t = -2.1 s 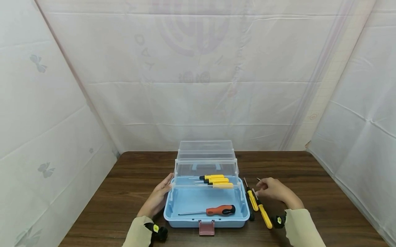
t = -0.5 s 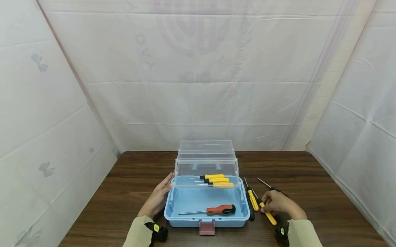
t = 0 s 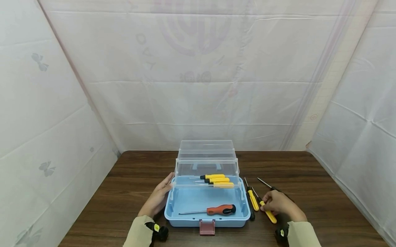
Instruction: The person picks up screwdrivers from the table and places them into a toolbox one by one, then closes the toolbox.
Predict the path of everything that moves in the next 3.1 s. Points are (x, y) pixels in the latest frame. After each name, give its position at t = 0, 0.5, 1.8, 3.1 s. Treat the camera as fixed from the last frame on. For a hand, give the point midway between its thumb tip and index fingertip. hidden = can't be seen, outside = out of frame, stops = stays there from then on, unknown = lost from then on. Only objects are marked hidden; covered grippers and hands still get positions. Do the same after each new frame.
yellow-handled screwdriver: (265, 208) (265, 206) (264, 194) (256, 182)
right hand: (259, 208) (258, 207) (258, 194) (248, 181)

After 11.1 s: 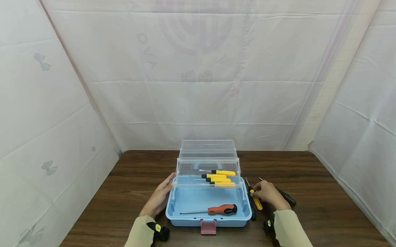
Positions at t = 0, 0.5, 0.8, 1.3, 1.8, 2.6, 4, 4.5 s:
yellow-handled screwdriver: (254, 196) (255, 195) (255, 195) (255, 195) (256, 195) (256, 189) (254, 173) (248, 173)
right hand: (249, 195) (250, 195) (249, 195) (249, 195) (249, 195) (251, 189) (247, 172) (242, 171)

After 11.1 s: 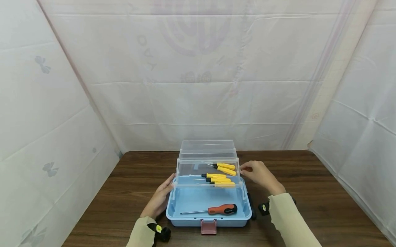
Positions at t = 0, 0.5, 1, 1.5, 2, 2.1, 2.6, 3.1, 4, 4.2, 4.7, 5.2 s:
black-handled screwdriver: hidden hidden (276, 190) (276, 190) (277, 190) (277, 190) (277, 190) (275, 189) (267, 177) (265, 173) (258, 164) (247, 157)
right hand: (237, 172) (249, 177) (262, 182) (269, 187) (273, 192) (273, 193) (274, 194) (272, 193) (265, 182) (262, 178) (256, 168) (245, 160)

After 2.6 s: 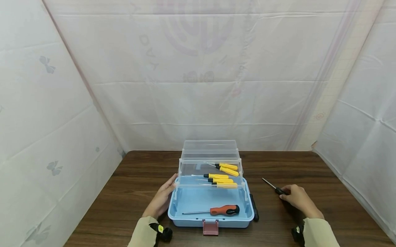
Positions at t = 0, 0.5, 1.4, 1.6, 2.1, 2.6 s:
black-handled screwdriver: (280, 191) (278, 190) (270, 178) (268, 174) (261, 165) (250, 158)
right hand: (277, 195) (275, 194) (267, 183) (265, 179) (258, 169) (247, 161)

